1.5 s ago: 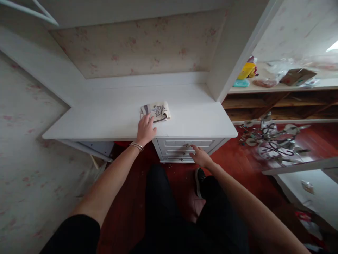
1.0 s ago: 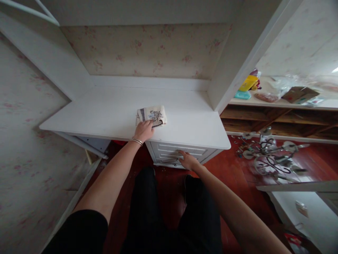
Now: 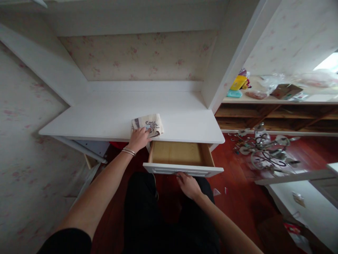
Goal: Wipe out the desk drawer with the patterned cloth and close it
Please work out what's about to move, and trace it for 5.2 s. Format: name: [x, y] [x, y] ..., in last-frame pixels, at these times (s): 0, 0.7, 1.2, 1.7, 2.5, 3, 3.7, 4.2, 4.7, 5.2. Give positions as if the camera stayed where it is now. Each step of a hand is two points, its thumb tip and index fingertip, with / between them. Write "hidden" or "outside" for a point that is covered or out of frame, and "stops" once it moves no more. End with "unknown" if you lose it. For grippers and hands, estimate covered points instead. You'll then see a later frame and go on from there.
cream patterned cloth: [148, 126] [148, 128] [157, 145] [167, 163] [169, 165] [167, 159] [190, 161] [192, 188] [168, 180] [174, 158]
wooden drawer with white front: [181, 157] [182, 174] [184, 181] stops
left hand: [151, 139]/[151, 130] [150, 140]/[153, 127] [158, 147]/[157, 140] [168, 162]/[162, 150] [176, 159]/[169, 153] [172, 163]/[170, 154] [200, 167]/[200, 160] [196, 203]/[201, 192] [166, 187]/[174, 177] [177, 166]/[182, 158]
right hand: [179, 177]/[177, 176] [179, 213]/[176, 212] [179, 225]/[177, 226] [180, 227]/[178, 224] [182, 229]/[178, 226] [180, 228]/[178, 226] [180, 227]/[178, 226] [181, 229]/[178, 222] [182, 230]/[180, 228] [181, 228]/[178, 226]

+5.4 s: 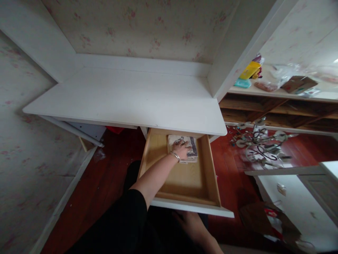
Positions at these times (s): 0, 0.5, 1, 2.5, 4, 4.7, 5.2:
cream patterned cloth: [183, 149] [189, 170] [168, 175] [190, 178] [190, 154] [163, 160] [168, 147]
left hand: [187, 157]/[191, 149] [192, 179]/[196, 174] [167, 180]/[175, 177] [193, 189]/[197, 186] [193, 158]/[199, 159] [160, 165]/[171, 164] [163, 153]/[175, 151]

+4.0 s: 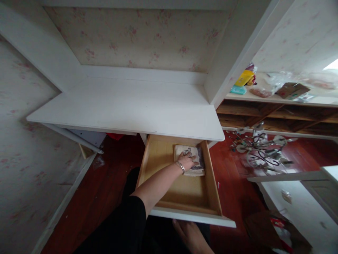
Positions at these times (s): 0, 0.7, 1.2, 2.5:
cream patterned cloth: [189, 160] [162, 166] [167, 153] [175, 183]
left hand: [192, 164]/[198, 165] [159, 172]/[170, 171] [163, 160]/[175, 157] [167, 197]/[183, 188]

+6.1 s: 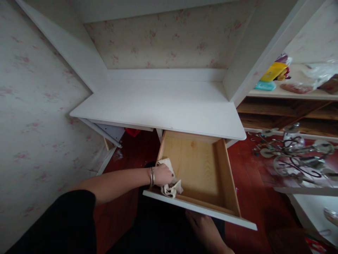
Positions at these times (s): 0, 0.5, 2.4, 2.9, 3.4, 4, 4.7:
cream patterned cloth: [168, 179] [172, 147] [211, 151] [218, 166] [213, 193] [168, 175] [174, 149]
left hand: [166, 183]/[164, 185] [179, 148]/[176, 147] [220, 150]/[217, 147] [224, 176]/[225, 167] [205, 203]/[219, 205] [168, 180]/[166, 180] [175, 153]/[179, 156]

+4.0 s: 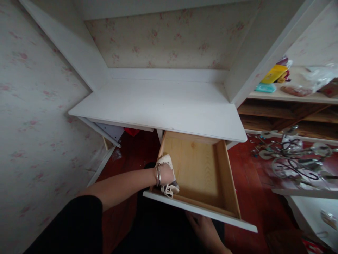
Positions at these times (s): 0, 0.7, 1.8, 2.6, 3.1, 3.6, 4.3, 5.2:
cream patterned cloth: [167, 176] [174, 150] [163, 150] [164, 193] [227, 211] [236, 204] [228, 156] [188, 198]
left hand: [168, 181]/[165, 181] [175, 154]/[179, 157] [157, 154]/[165, 150] [164, 195]/[169, 197] [229, 216]/[230, 212] [231, 208]/[245, 216] [229, 163]/[236, 160] [182, 206]/[184, 205]
right hand: [187, 211]/[184, 219] [187, 210]/[185, 220] [186, 210]/[185, 220] [186, 213]/[184, 221] [187, 213]/[184, 213] [187, 211]/[184, 218] [187, 210]/[185, 220] unknown

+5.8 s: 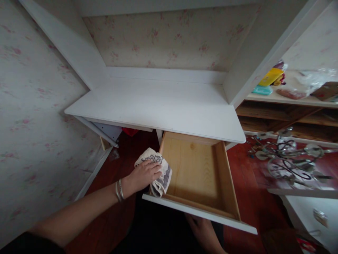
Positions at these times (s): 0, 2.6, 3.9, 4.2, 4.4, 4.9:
cream patterned cloth: [155, 171] hidden [223, 215] [176, 203] [146, 193] [130, 189]
wooden drawer with white front: [194, 178] [193, 175] [192, 172] [194, 176] [195, 175] [196, 159]
right hand: [187, 213]/[185, 222] [188, 213]/[184, 213] [189, 204]/[190, 201] [189, 214]/[183, 211] [187, 210]/[183, 216] [187, 181]/[184, 186]

